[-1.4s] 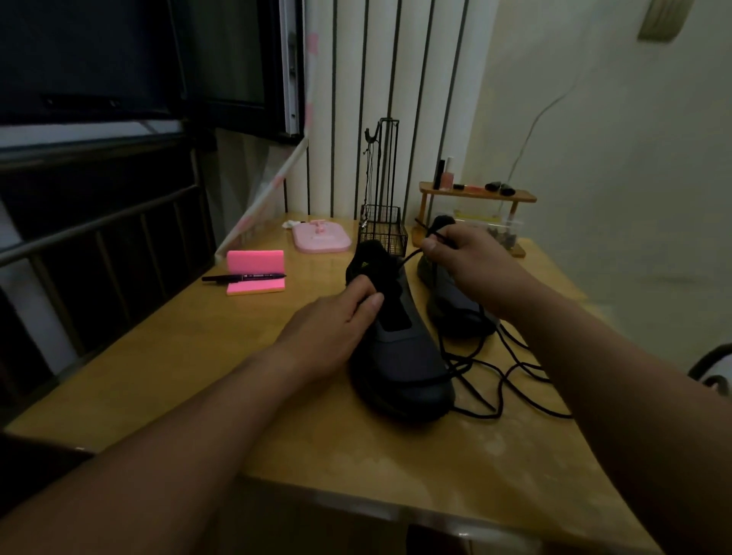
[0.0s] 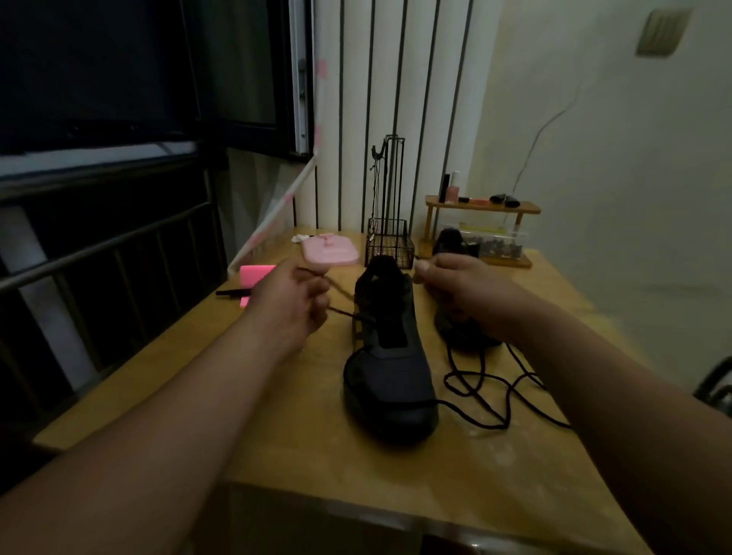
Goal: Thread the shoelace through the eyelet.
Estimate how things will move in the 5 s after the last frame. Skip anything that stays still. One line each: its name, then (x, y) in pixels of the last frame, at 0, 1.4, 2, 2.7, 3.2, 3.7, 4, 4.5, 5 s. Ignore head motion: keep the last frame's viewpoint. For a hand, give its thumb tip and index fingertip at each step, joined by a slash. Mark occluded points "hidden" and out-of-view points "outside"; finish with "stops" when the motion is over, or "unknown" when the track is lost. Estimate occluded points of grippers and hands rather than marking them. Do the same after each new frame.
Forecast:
black shoelace: (440, 403) (451, 411) (465, 417) (465, 421) (467, 422) (462, 405) (465, 403) (459, 399) (418, 192)
left hand: (310, 260)/(334, 270) (409, 337)/(414, 331) (412, 332)/(410, 343) (411, 293)/(401, 301) (396, 302)/(391, 304) (341, 231)/(343, 239) (361, 203)/(360, 206) (347, 315)/(347, 352) (370, 126)/(385, 141)
right hand: (418, 263)/(411, 280) (419, 341)/(429, 354) (401, 353)/(419, 354) (401, 360)/(426, 358) (401, 361)/(421, 359) (416, 316)/(430, 323) (365, 213)/(362, 217) (393, 193)/(383, 208) (424, 92)/(409, 111)

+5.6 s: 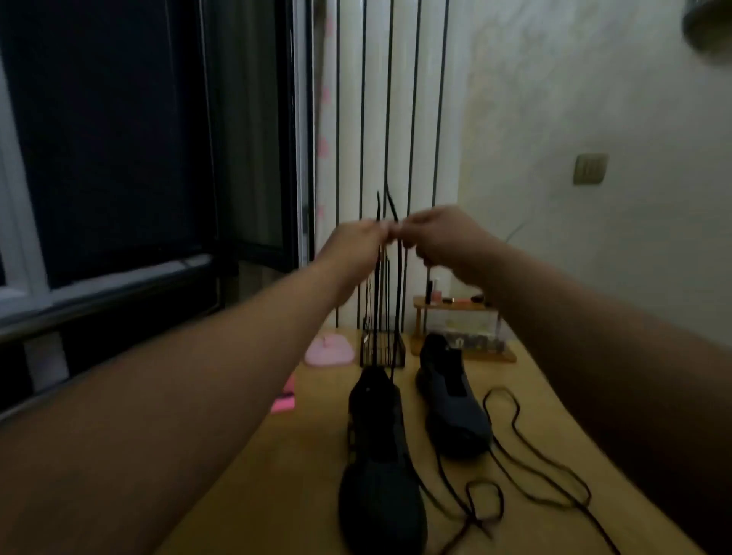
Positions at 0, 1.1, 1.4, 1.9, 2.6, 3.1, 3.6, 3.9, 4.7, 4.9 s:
black shoelace: (397, 298) (392, 319) (400, 310) (384, 316) (430, 504) (423, 508) (428, 481) (404, 424) (383, 356) (373, 354)
left hand: (386, 220)/(403, 230) (395, 448)/(391, 398) (392, 462)/(392, 402) (398, 346)/(401, 373) (372, 402)/(357, 419) (366, 436)/(385, 433) (396, 486)/(349, 402) (397, 490)/(354, 405) (387, 384)/(389, 401) (378, 383)/(383, 402)
right hand: (393, 222)/(392, 235) (393, 229)/(387, 239) (409, 214)/(401, 222) (383, 238)/(376, 247) (372, 419)/(378, 436) (374, 424)/(378, 438) (368, 421)/(378, 437) (375, 358)/(379, 373) (368, 306)/(366, 323) (385, 341)/(384, 358)

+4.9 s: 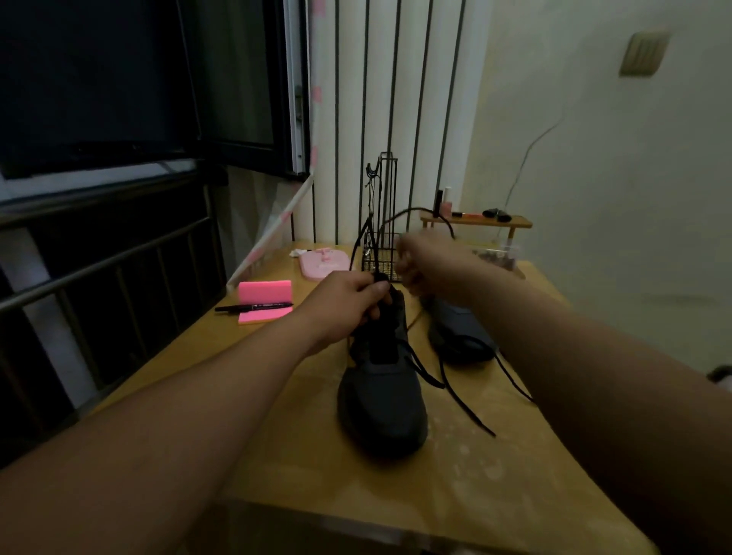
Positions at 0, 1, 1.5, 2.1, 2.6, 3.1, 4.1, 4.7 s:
black shoelace: (377, 252) (384, 303) (380, 248) (381, 240) (393, 266) (411, 269) (335, 332) (341, 354)
left hand: (383, 283)/(387, 303) (370, 321)/(378, 295) (368, 330)/(377, 307) (361, 317)/(373, 307) (381, 313)/(370, 313) (389, 261)/(393, 271) (343, 249)/(362, 270) (342, 284)/(357, 290)
right hand: (392, 239)/(390, 258) (368, 307)/(378, 323) (379, 241)/(382, 254) (379, 232)/(379, 249) (393, 252)/(394, 271) (414, 214)/(407, 241) (344, 230)/(333, 246) (343, 278)/(338, 293)

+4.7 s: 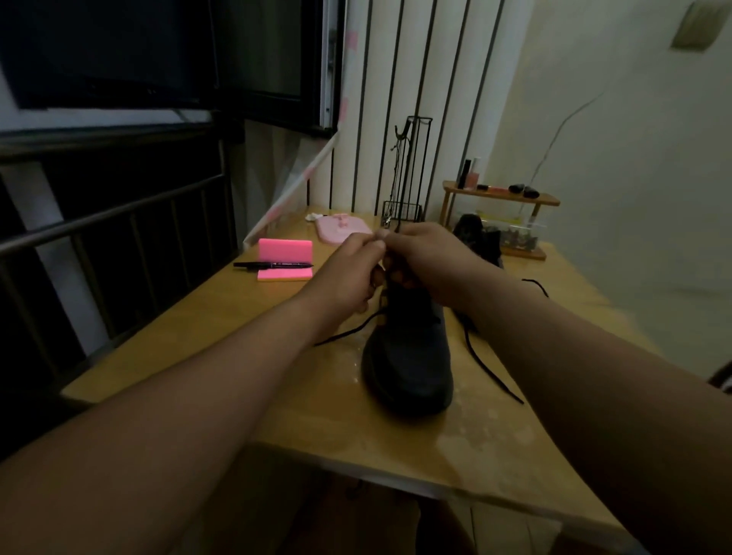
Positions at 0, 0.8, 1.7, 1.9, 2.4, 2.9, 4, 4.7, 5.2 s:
black shoelace: (373, 311) (314, 338) (301, 341) (292, 338) (300, 324) (304, 319) (311, 303) (437, 303) (400, 311)
left hand: (379, 238)/(393, 247) (374, 285)/(376, 303) (368, 279)/(369, 293) (367, 280)/(368, 292) (377, 304)/(379, 312) (381, 311)/(387, 314) (396, 305)/(391, 312) (413, 330)/(396, 304) (422, 333)/(408, 281)
right hand: (380, 232)/(373, 249) (415, 276)/(424, 259) (426, 248)/(424, 245) (416, 293)/(411, 283) (410, 307)/(407, 302) (408, 310)/(407, 303) (401, 313)/(399, 311) (484, 241)/(477, 247) (414, 309)/(406, 302)

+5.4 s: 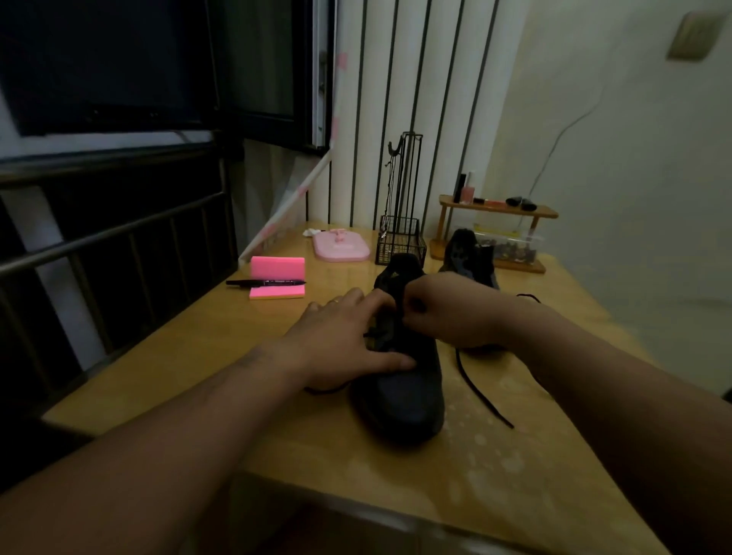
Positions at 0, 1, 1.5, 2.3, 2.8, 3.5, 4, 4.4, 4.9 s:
black shoelace: (395, 320) (388, 323) (425, 321) (435, 319) (394, 324) (429, 306) (407, 317) (426, 325) (426, 328)
left hand: (410, 359)/(396, 305) (407, 363)/(394, 303) (407, 365)/(394, 307) (408, 365)/(398, 307) (406, 367)/(395, 304) (408, 368)/(398, 311) (406, 366)/(395, 307) (412, 306)/(407, 284) (373, 252)/(363, 246)
right hand: (405, 316)/(407, 319) (400, 323)/(399, 316) (416, 271)/(413, 291) (441, 283)/(449, 280) (399, 318)/(396, 314) (447, 279)/(447, 254) (408, 306)/(414, 305) (411, 278)/(412, 277) (445, 331)/(448, 337)

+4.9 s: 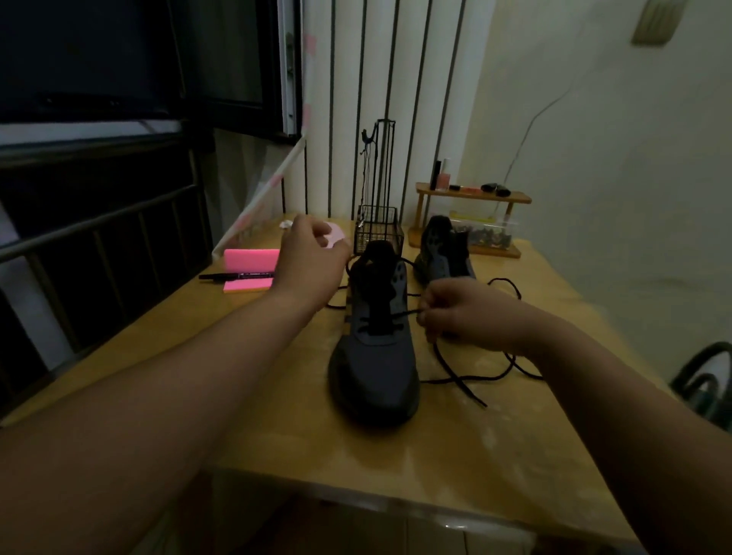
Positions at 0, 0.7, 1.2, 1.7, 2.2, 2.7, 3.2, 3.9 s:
black shoelace: (400, 314) (417, 301) (375, 298) (378, 303) (359, 315) (409, 331) (405, 375) (405, 378)
left hand: (345, 239)/(335, 233) (408, 228)/(407, 258) (353, 265)/(355, 254) (302, 294)/(292, 306) (375, 253)/(383, 285) (375, 295)/(381, 288) (392, 313)/(395, 312) (394, 315)/(403, 317)
right hand: (419, 316)/(422, 321) (408, 241)/(405, 248) (397, 263)/(398, 270) (444, 277)/(436, 288) (436, 254)/(401, 249) (451, 266)/(438, 276) (419, 308)/(415, 322) (407, 306)/(408, 325)

